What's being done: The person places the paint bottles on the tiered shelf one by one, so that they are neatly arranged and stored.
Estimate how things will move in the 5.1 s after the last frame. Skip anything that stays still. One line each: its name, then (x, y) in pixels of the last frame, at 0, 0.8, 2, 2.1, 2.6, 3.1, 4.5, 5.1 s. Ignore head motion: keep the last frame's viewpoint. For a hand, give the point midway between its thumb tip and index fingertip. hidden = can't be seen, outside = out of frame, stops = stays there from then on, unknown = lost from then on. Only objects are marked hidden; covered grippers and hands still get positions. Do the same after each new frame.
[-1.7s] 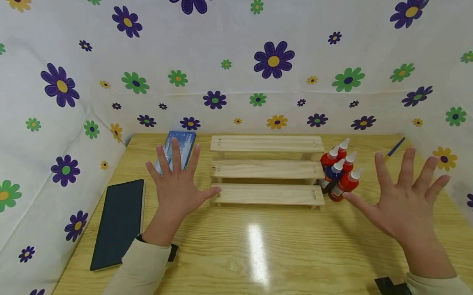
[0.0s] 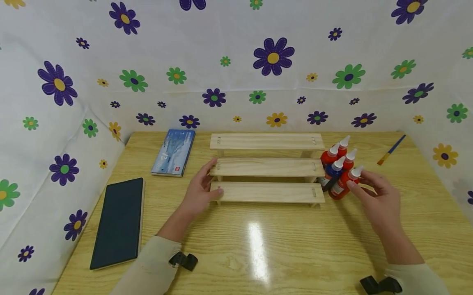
red paint bottle: (345, 184) (346, 187) (345, 184) (345, 185) (347, 187) (354, 188) (345, 161) (311, 137)
right hand: (351, 174) (350, 176) (348, 176) (349, 176) (353, 178) (361, 180) (358, 148) (321, 122)

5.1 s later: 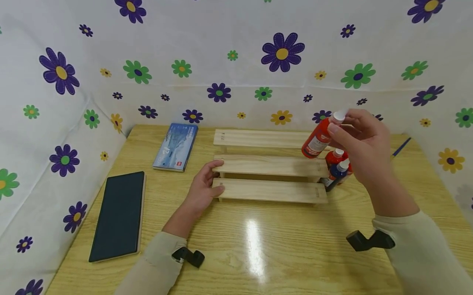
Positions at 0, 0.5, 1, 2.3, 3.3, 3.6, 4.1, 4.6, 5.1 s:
red paint bottle: (320, 137) (290, 122) (268, 117) (233, 123) stops
right hand: (331, 121) (297, 106) (274, 100) (233, 107) (238, 107) (247, 112) (267, 120) (305, 122) (350, 133)

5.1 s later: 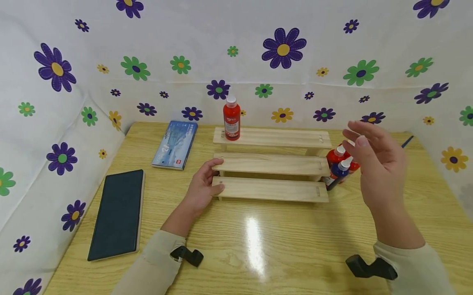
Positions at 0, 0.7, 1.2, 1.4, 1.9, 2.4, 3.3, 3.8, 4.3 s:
blue paint bottle: (338, 172) (338, 172) (338, 172) (337, 173) (337, 174) (342, 184) (342, 184) (342, 184) (348, 186)
right hand: (353, 132) (365, 159) (352, 164) (346, 165) (342, 166) (349, 173) (345, 176) (347, 176) (356, 175)

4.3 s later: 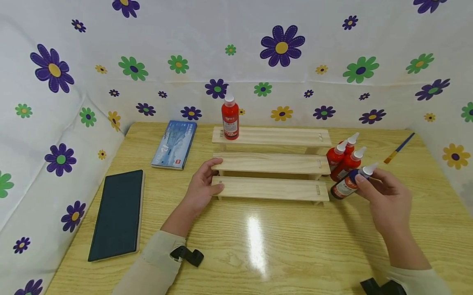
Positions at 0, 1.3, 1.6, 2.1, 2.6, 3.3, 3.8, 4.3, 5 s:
blue paint bottle: (348, 184) (348, 148) (339, 134) (321, 122) (317, 123) stops
right hand: (356, 173) (358, 135) (349, 120) (327, 106) (319, 109) (329, 103) (358, 101) (375, 126) (362, 151)

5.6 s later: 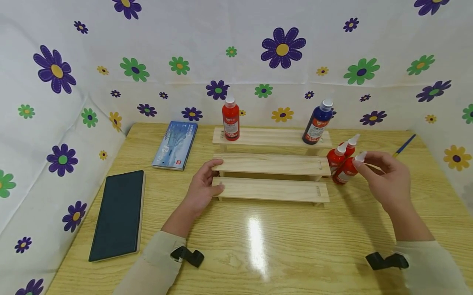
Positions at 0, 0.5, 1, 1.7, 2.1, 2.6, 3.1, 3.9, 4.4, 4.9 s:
red paint bottle: (347, 170) (350, 172) (349, 172) (353, 175) (355, 173) (351, 168) (341, 164) (313, 156) (290, 150) (267, 145)
right hand: (356, 158) (357, 161) (355, 163) (360, 164) (363, 163) (361, 160) (352, 154) (323, 144) (298, 140) (273, 136)

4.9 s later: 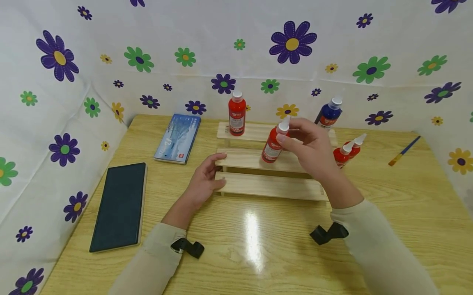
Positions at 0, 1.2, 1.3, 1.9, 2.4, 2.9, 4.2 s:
red paint bottle: (275, 143) (241, 145) (239, 145) (237, 145) stops
right hand: (279, 133) (243, 134) (241, 134) unknown

